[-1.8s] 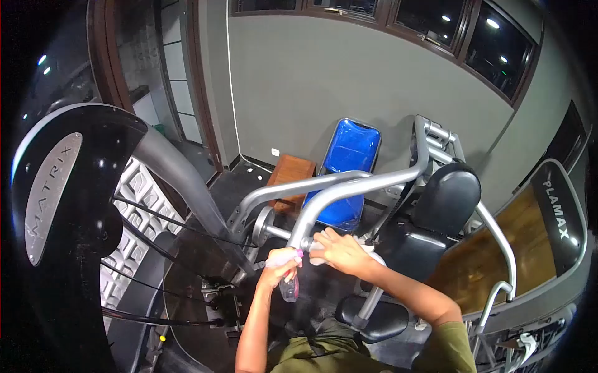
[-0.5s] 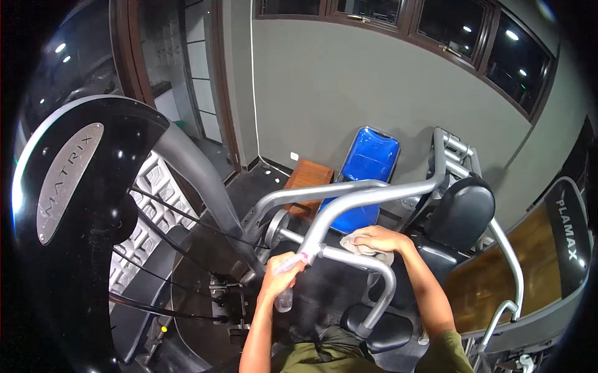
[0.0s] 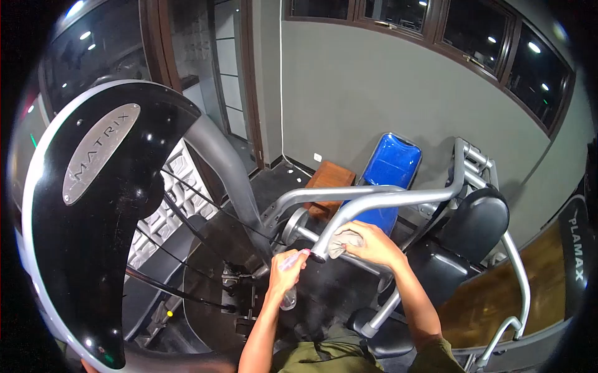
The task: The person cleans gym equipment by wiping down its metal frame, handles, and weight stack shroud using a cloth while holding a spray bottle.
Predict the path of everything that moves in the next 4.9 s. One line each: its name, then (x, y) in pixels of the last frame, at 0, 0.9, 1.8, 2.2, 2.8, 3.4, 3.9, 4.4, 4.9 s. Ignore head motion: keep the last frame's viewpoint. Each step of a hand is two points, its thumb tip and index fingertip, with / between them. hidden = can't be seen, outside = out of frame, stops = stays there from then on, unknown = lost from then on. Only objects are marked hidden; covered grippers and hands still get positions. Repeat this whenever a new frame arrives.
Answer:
clear spray bottle with pink nozzle: (289, 284) (276, 288) (283, 289) (283, 288) (275, 287) stops
beige cleaning cloth: (344, 242) (317, 232) (332, 248) (330, 266) (306, 279) (310, 277) (350, 250) (321, 232) (326, 223)
left hand: (307, 252)/(304, 267) (286, 256)/(290, 265) (297, 258)/(301, 267) (296, 257)/(300, 266) (283, 253)/(286, 265) (287, 254)/(290, 266) (286, 254)/(289, 265) (295, 262)/(297, 264) (292, 260)/(293, 266)
right hand: (345, 248)/(341, 232) (315, 236)/(314, 226) (332, 249)/(331, 238) (326, 260)/(333, 252) (316, 266)/(305, 265) (321, 265)/(313, 259) (348, 233)/(355, 218) (319, 236)/(320, 228) (318, 222)/(325, 213)

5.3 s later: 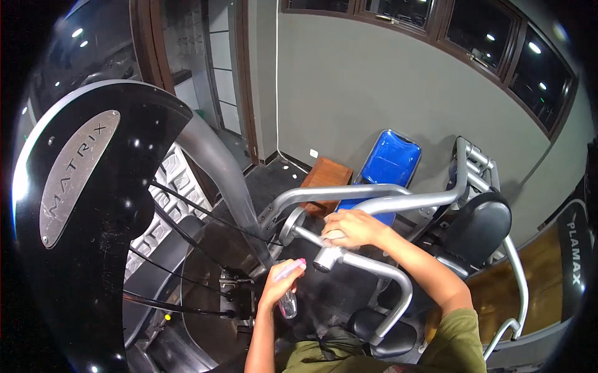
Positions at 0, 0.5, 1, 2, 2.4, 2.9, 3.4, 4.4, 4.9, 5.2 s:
clear spray bottle with pink nozzle: (287, 293) (305, 280) (326, 283) (332, 284) stops
beige cleaning cloth: (335, 234) (352, 223) (362, 229) (350, 253) (365, 216) (343, 211) (358, 217) (361, 230) (372, 228) (386, 226)
left hand: (303, 266)/(303, 273) (325, 257)/(319, 261) (335, 251)/(337, 251) (337, 253)/(337, 256) (335, 254)/(337, 258) (335, 252)/(337, 256) (335, 250)/(335, 257) (335, 251)/(336, 256) (334, 251)/(336, 255) (342, 248)/(341, 254)
right hand: (329, 243)/(326, 235) (352, 232)/(346, 224) (361, 238)/(359, 226) (351, 240)/(350, 236) (363, 216)/(364, 207) (342, 215)/(341, 208) (338, 211)/(340, 203) (362, 240)/(359, 232) (367, 231)/(370, 225) (381, 233)/(391, 217)

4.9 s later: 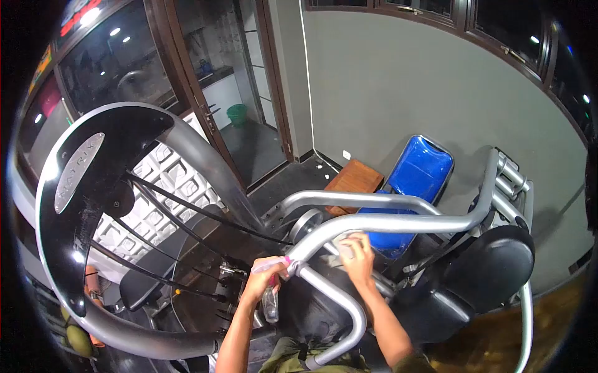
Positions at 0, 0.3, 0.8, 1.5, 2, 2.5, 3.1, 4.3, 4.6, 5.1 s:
clear spray bottle with pink nozzle: (270, 295) (270, 296) (303, 278) (297, 280) (293, 283) (290, 282) (291, 281) (303, 279) (331, 257) (345, 249)
beige cleaning cloth: (346, 248) (360, 249) (390, 255) (335, 233) (350, 244) (357, 231) (372, 218) (357, 234) (385, 234) (393, 237)
left hand: (284, 264)/(288, 269) (288, 263)/(291, 269) (329, 231)/(330, 236) (318, 240)/(322, 245) (308, 246)/(313, 255) (302, 255)/(310, 258) (302, 246)/(310, 253) (329, 238)/(328, 251) (350, 213)/(354, 220) (367, 223)/(366, 227)
right hand: (340, 250)/(343, 244) (353, 255)/(366, 240) (384, 259)/(393, 244) (332, 245)/(328, 228) (345, 249)/(348, 238) (351, 232)/(354, 221) (349, 204)/(365, 203) (358, 243)/(354, 228) (380, 240)/(385, 223) (387, 241)/(400, 224)

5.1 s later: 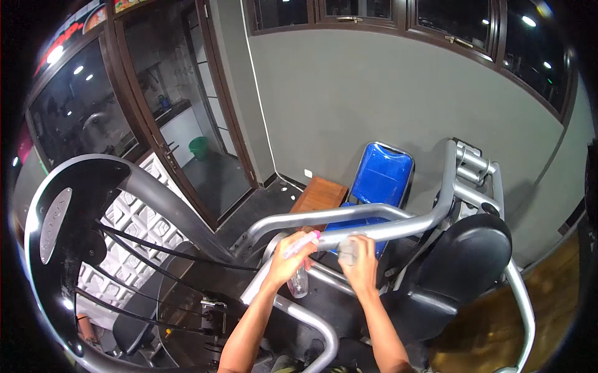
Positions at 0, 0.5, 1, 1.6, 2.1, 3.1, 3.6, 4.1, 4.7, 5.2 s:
clear spray bottle with pink nozzle: (297, 271) (304, 275) (302, 274) (299, 276) (300, 269) (303, 270) (313, 268) (336, 258) stops
beige cleaning cloth: (349, 251) (351, 258) (350, 246) (345, 227) (351, 232) (358, 234) (364, 240) (378, 246) (390, 229) (374, 233)
left hand: (314, 244)/(315, 247) (314, 254)/(314, 257) (314, 255)/(313, 257) (315, 256)/(315, 259) (318, 254)/(315, 255) (320, 253)/(317, 255) (327, 253)/(326, 253) (355, 236)/(354, 239) (365, 229)/(362, 239) (362, 227)/(358, 237)
right hand: (344, 256)/(352, 238) (346, 258)/(353, 250) (345, 247)/(350, 236) (337, 223)/(348, 220) (338, 228)/(349, 224) (356, 241)/(356, 227) (364, 252)/(356, 241) (378, 248)/(374, 237) (387, 226)/(391, 212) (367, 227)/(366, 219)

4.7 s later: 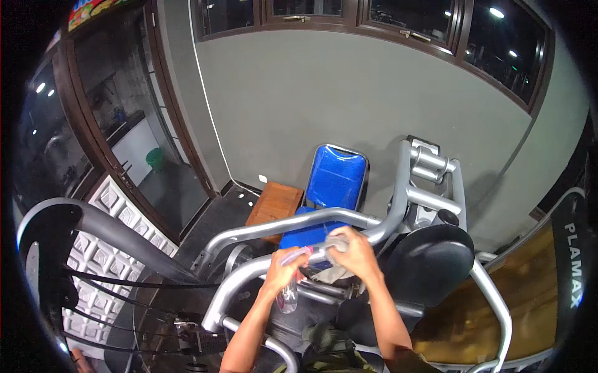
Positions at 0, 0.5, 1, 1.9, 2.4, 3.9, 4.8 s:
clear spray bottle with pink nozzle: (288, 286) (283, 285) (281, 283) (285, 280) (289, 281) (298, 284) (326, 266)
beige cleaning cloth: (335, 252) (319, 256) (326, 249) (334, 260) (328, 270) (351, 234) (398, 216)
left hand: (308, 255)/(307, 263) (304, 253)/(303, 262) (292, 257)/(295, 257) (298, 264)/(300, 264) (300, 268)/(301, 267) (310, 265)/(312, 263) (344, 242)/(345, 242)
right hand: (332, 249)/(334, 233) (310, 251)/(309, 242) (308, 244)/(310, 239) (334, 264)/(332, 249) (333, 263)/(340, 259) (342, 233)/(350, 228) (386, 217)/(379, 212)

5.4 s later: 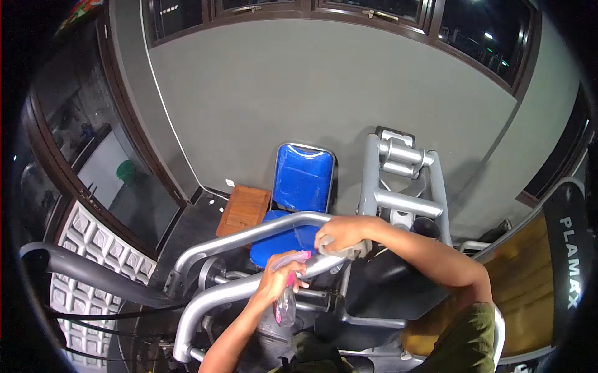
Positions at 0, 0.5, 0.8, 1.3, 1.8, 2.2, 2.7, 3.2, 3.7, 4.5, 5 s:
clear spray bottle with pink nozzle: (286, 296) (283, 296) (284, 296) (283, 297) (286, 299) (307, 291) (320, 284) (315, 283) (311, 284) stops
beige cleaning cloth: (346, 248) (332, 254) (358, 247) (345, 257) (362, 240) (388, 226) (373, 227) (366, 229) (365, 232) (355, 248) (362, 245)
left hand: (301, 264)/(306, 266) (298, 266)/(302, 267) (296, 266)/(302, 267) (298, 267)/(303, 267) (301, 269)/(304, 272) (328, 259)/(331, 256) (337, 246)/(340, 247) (323, 245)/(330, 254) (320, 247)/(328, 256) stops
right hand: (327, 253)/(317, 247) (319, 259)/(308, 250) (351, 253)/(335, 241) (350, 262)/(330, 243) (364, 246)/(345, 231) (380, 234)/(370, 214) (364, 231)/(355, 216) (352, 234)/(350, 224) (358, 239)/(347, 227) (361, 252)/(339, 233) (361, 252)/(341, 235)

